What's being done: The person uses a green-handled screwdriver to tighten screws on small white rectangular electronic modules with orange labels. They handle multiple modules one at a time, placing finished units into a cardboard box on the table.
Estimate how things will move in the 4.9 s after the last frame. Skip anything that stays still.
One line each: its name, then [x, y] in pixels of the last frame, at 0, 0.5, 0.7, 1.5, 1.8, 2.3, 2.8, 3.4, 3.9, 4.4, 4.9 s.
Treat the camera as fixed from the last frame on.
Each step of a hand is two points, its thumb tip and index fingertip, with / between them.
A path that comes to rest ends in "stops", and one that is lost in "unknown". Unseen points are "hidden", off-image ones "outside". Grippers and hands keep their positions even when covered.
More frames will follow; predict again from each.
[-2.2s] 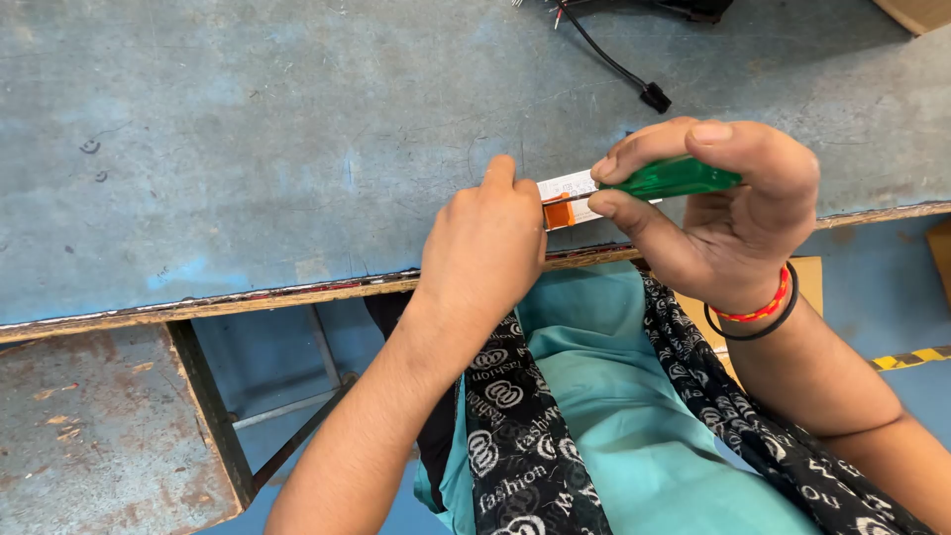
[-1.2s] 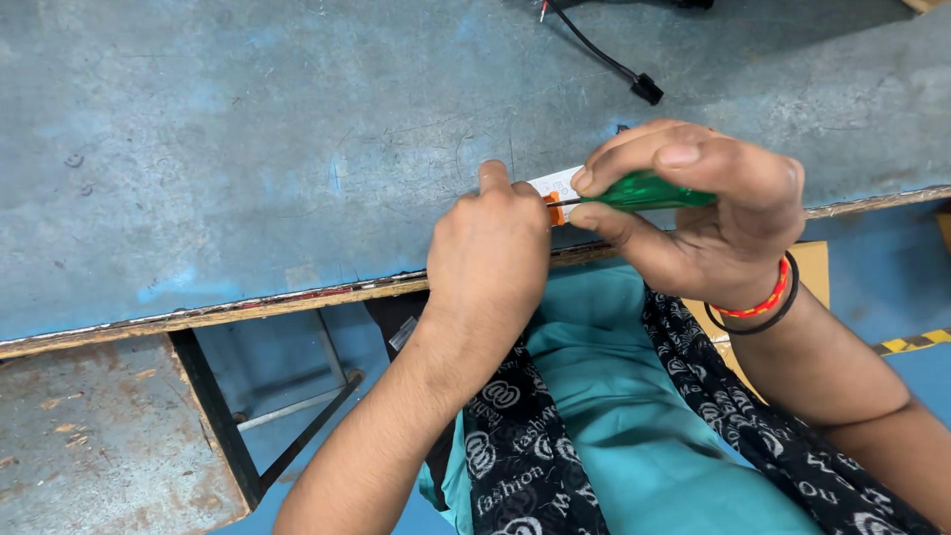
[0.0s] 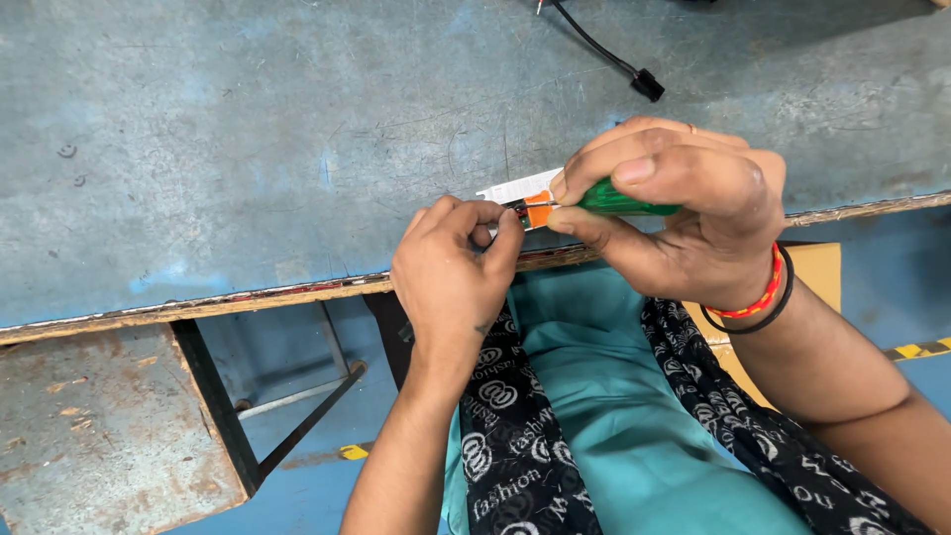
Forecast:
green-handled screwdriver: [597, 198] [602, 199] [601, 200] [598, 200] [595, 203] [596, 201] [596, 201] [600, 202] [574, 204] [602, 206] [597, 211]
white module with orange covers: [538, 195] [532, 195] [530, 195] [528, 192] [522, 193] [521, 195] [524, 193] [523, 195] [517, 190] [540, 197] [533, 197]
short black cable with connector: [495, 227] hidden hidden hidden hidden [487, 225] [377, 268] hidden hidden [499, 224] [486, 228]
left hand: [511, 211]/[501, 219] [509, 219]/[499, 216] [504, 219]/[493, 218] [505, 217]/[492, 223] [500, 223]/[494, 226] [500, 218]/[489, 217] [505, 216]/[497, 219] [501, 218]/[488, 227] [508, 213]/[491, 233] [497, 222]/[488, 216] [503, 217]/[481, 228]
right hand: [548, 225]/[625, 160] [544, 227]/[620, 158] [546, 226]/[613, 161] [541, 224]/[613, 163] [540, 231]/[610, 173] [540, 225]/[613, 168] [541, 228]/[615, 167] [543, 228]/[625, 169] [531, 237]/[572, 195] [551, 240]/[619, 182] [546, 240]/[618, 184]

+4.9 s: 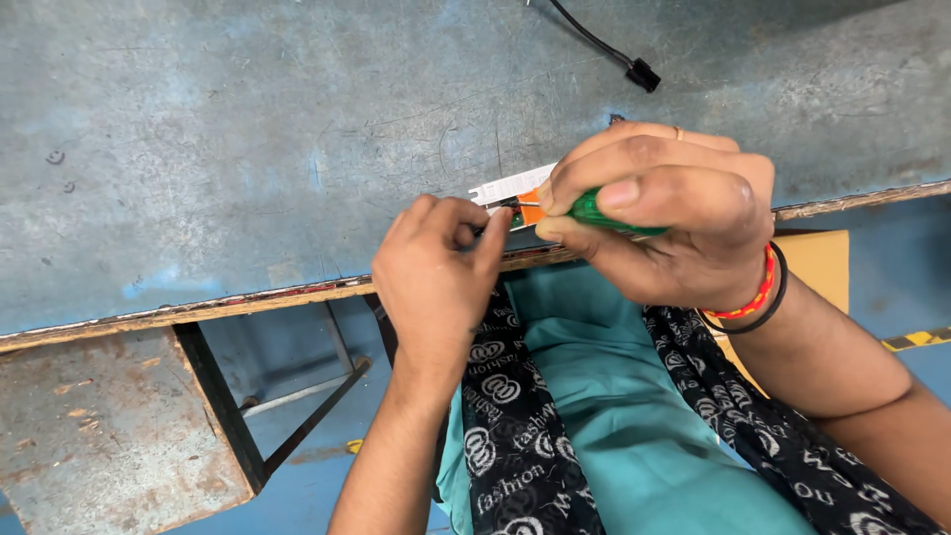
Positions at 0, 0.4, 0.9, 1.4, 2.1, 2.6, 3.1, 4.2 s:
green-handled screwdriver: [590, 210] [726, 174] [737, 53] [647, 196] [645, 192] [646, 195] [643, 194] [623, 254]
white module with orange covers: [530, 190] [580, 190] [606, 182] [613, 170] [620, 163] [629, 161] [630, 162] [616, 169]
short black cable with connector: [483, 223] [464, 256] [500, 229] [522, 213] [530, 223] [547, 227] [556, 215] [535, 232]
left hand: [501, 211]/[478, 223] [475, 260]/[458, 218] [618, 275]/[531, 169] [520, 225]/[506, 215] [558, 215]/[544, 210] [567, 205]/[560, 206] [578, 199]/[570, 199] [566, 227]/[536, 155]
right hand: [539, 238]/[608, 184] [678, 199]/[845, 95] [701, 42]/[706, 36] [595, 225]/[591, 150] [597, 218]/[595, 160] [600, 220]/[600, 163] [607, 210]/[605, 160] [595, 242]/[596, 199]

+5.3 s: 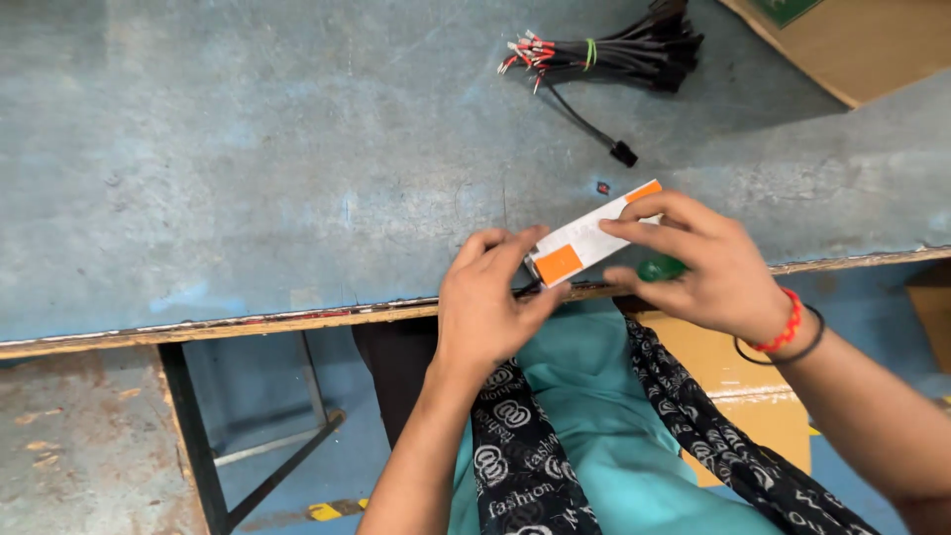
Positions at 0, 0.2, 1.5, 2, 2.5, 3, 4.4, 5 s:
green-handled screwdriver: [664, 269] [638, 321] [664, 395] [621, 321] [750, 139] [779, 148] [828, 175] [828, 175]
white module with orange covers: [594, 235] [616, 283] [668, 406] [594, 247] [24, 205] outside outside outside
short black cable with connector: [525, 290] [567, 339] outside [578, 515] [215, 262] [87, 201] [43, 203] [43, 203]
left hand: [564, 286]/[544, 225] [594, 336]/[573, 282] [674, 461]/[630, 404] [516, 304]/[542, 278] [70, 232]/[96, 213] [28, 200]/outside [503, 220]/[481, 195] [573, 261]/[418, 170]
right hand: [608, 279]/[600, 223] [613, 310]/[601, 267] [595, 394]/[600, 349] [570, 304]/[560, 284] [734, 143]/[739, 122] [756, 140]/[772, 103] outside [803, 209]/outside

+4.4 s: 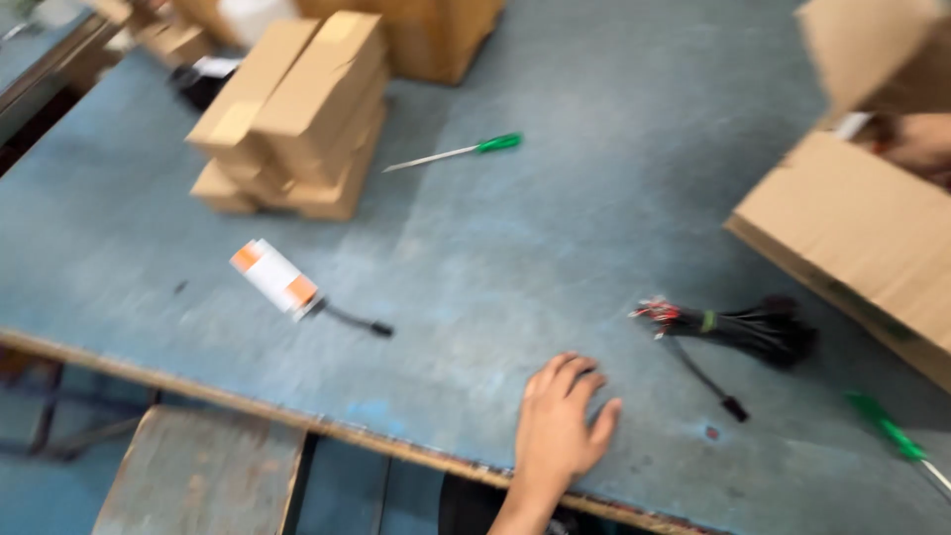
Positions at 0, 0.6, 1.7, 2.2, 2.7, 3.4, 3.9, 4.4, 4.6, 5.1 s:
white module with orange covers: hidden [812, 348] outside outside [548, 436] [542, 429] [518, 396] [489, 413] [486, 418] [623, 408]
short black cable with connector: [701, 376] [701, 376] [701, 376] [701, 376] [701, 376] [701, 376] [701, 376] [693, 361] [686, 370] [716, 428]
left hand: [612, 406]/[597, 382] [658, 446]/[562, 359] outside/[637, 473] [575, 487]/[627, 489] [558, 417]/[521, 373] [553, 411]/[521, 374] [527, 406]/[480, 374] [511, 443]/[473, 399] [469, 423]/[461, 401] [642, 391]/[640, 365]
right hand: [731, 155]/[743, 125] [782, 434]/[831, 378] [652, 495]/[661, 417] outside [596, 516]/[573, 480] [593, 476]/[574, 458] [583, 397]/[575, 379] [718, 387]/[733, 366] [691, 385]/[699, 374] [699, 473]/[685, 467]

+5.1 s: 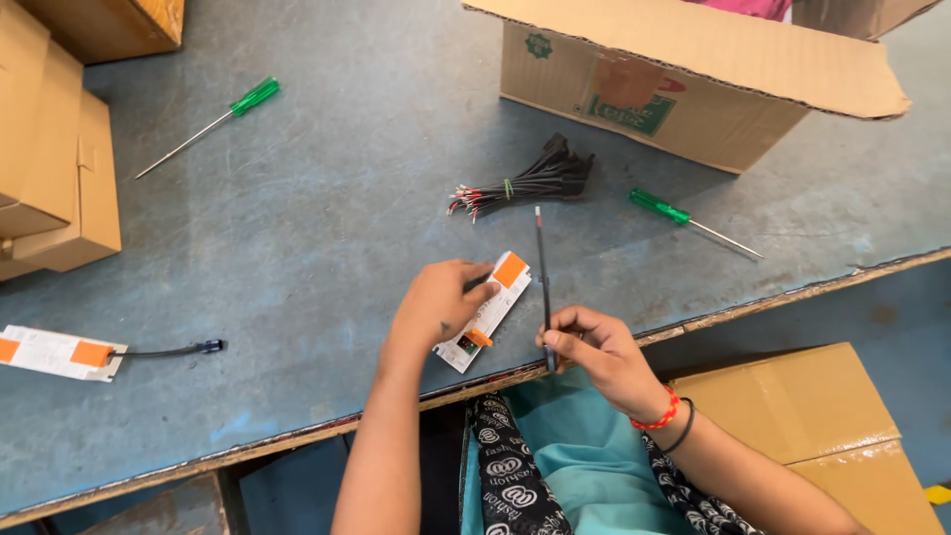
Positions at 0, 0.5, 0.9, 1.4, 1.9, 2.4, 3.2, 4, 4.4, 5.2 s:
white module with orange covers: [484, 311] [480, 312] [478, 313] [519, 322] [526, 315] [526, 315] [526, 315] [527, 317] [537, 312] [537, 303]
short black cable with connector: [544, 290] [487, 381] [368, 389] [437, 380] [465, 428] [478, 405] [429, 418] [455, 359] [460, 358] [496, 372]
left hand: [492, 287]/[487, 266] [446, 363]/[453, 345] [388, 396]/[385, 372] [456, 388]/[459, 367] [502, 416]/[499, 405] [490, 405]/[497, 400] [473, 390]/[479, 393] [487, 342]/[486, 342] [489, 345]/[486, 346] [496, 359]/[502, 360]
right hand: [555, 335]/[544, 335] [474, 402]/[468, 377] [498, 355]/[466, 302] [532, 347]/[523, 306] [528, 411]/[517, 400] [514, 413]/[514, 411] [533, 374]/[526, 356] [533, 314]/[531, 298] [634, 231]/[637, 223] [521, 358]/[512, 344]

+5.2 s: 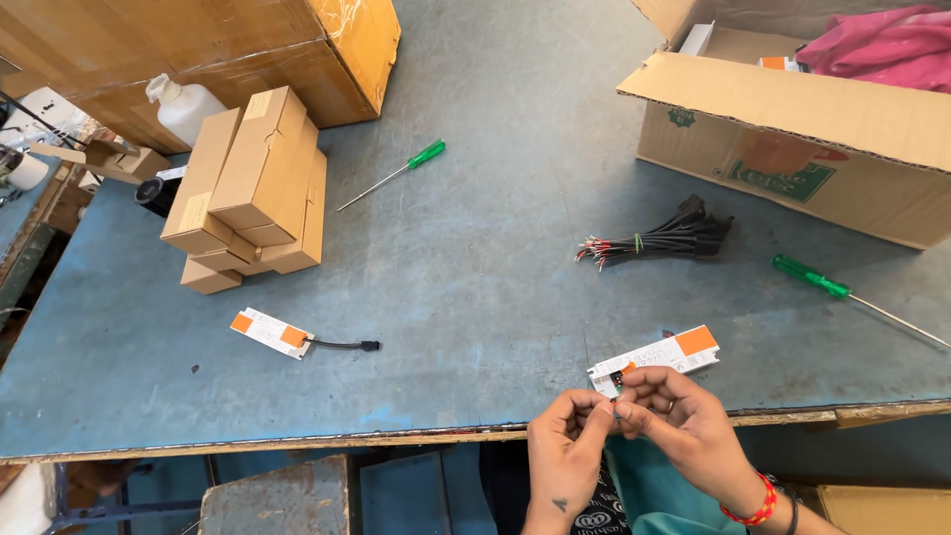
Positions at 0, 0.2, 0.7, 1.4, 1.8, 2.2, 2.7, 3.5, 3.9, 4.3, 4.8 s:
short black cable with connector: [611, 407] [611, 403] [605, 403] [596, 405] [591, 394] [561, 394] [576, 393] [584, 389] stops
left hand: [606, 403]/[611, 405] [607, 405]/[612, 409] [602, 404]/[606, 411] [605, 398]/[608, 397] [583, 397]/[583, 397] [579, 388]/[580, 386] [594, 380]/[589, 381] stops
right hand: [631, 409]/[623, 393] [629, 409]/[616, 404] [623, 409]/[617, 411] [630, 404]/[626, 400] [629, 396]/[620, 385] [680, 381]/[662, 331] [659, 386]/[643, 348] stops

